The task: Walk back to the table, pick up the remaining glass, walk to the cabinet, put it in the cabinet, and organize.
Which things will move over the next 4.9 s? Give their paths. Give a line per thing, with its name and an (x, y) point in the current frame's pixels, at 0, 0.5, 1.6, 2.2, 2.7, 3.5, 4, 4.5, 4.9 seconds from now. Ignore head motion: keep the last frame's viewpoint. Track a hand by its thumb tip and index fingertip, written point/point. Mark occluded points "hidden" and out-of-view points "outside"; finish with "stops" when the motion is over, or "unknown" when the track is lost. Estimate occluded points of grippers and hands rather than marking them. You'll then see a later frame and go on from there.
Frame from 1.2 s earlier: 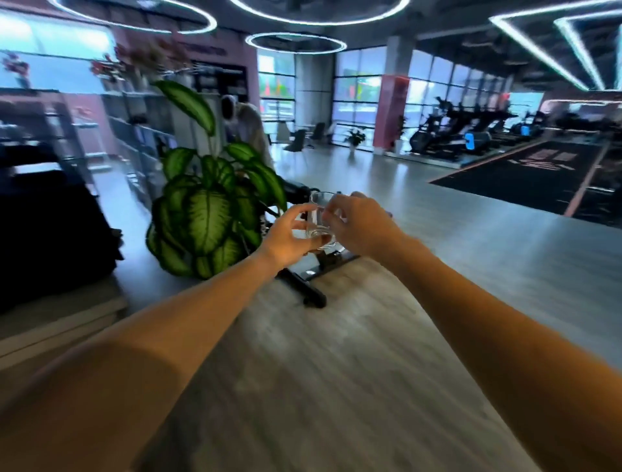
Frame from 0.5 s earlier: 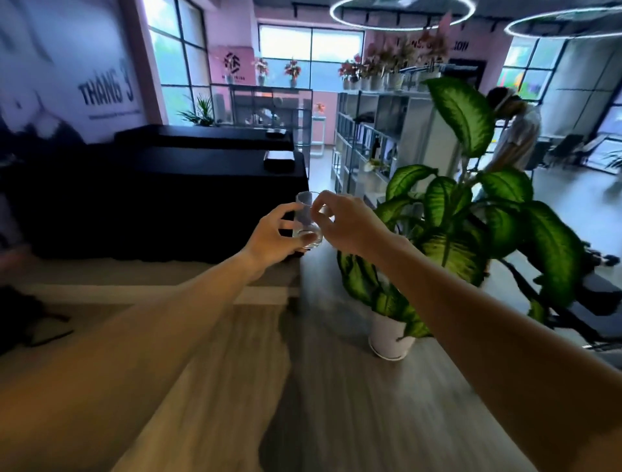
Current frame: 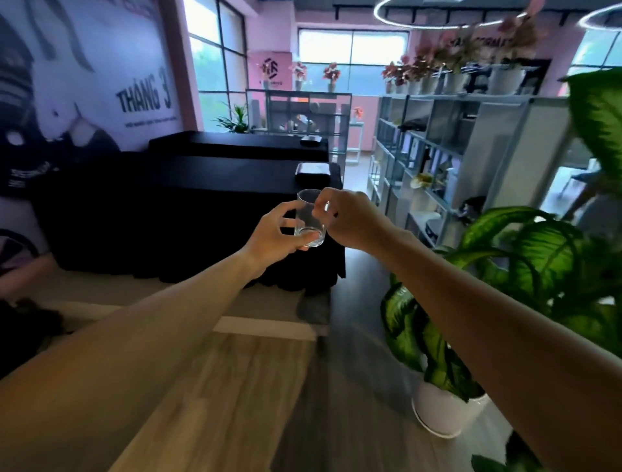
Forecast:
clear drinking glass: (311, 218) (246, 172) (79, 141) outside outside outside outside outside outside
left hand: (319, 236)/(309, 205) (250, 179)/(240, 164) (89, 148)/(73, 139) outside outside outside outside outside outside
right hand: (317, 211)/(317, 211) (250, 162)/(247, 165) (81, 134)/(80, 136) outside outside outside outside outside outside

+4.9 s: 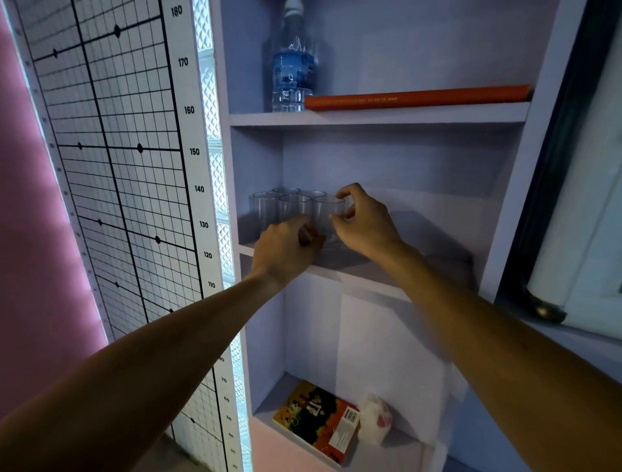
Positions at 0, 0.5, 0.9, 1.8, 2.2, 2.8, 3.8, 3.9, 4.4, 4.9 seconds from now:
clear drinking glass: (329, 222) (336, 218) (343, 218) (362, 217) stops
clear drinking glass: (294, 212) (294, 212) (300, 219) (362, 231) (366, 223) (357, 221) (405, 238) (404, 234) (401, 229) hidden
clear drinking glass: (265, 213) (265, 213) (265, 213) (265, 213) (265, 213) (277, 213) (285, 209) stops
left hand: (322, 235)/(313, 234) (331, 235)/(329, 221) (300, 229)/(289, 230) (363, 244)/(354, 234) (367, 242)/(366, 227) (269, 223)/(267, 230) (393, 252)/(388, 242) (392, 253)/(391, 237) (379, 255)/(384, 233) (324, 233)/(319, 195)
right hand: (332, 215)/(335, 199) (343, 214)/(345, 198) (313, 210)/(311, 195) (369, 220)/(376, 206) (382, 227)/(388, 200) (281, 210)/(280, 192) (399, 223)/(407, 217) (402, 222)/(407, 208) (400, 229)/(409, 201) (361, 236)/(373, 199)

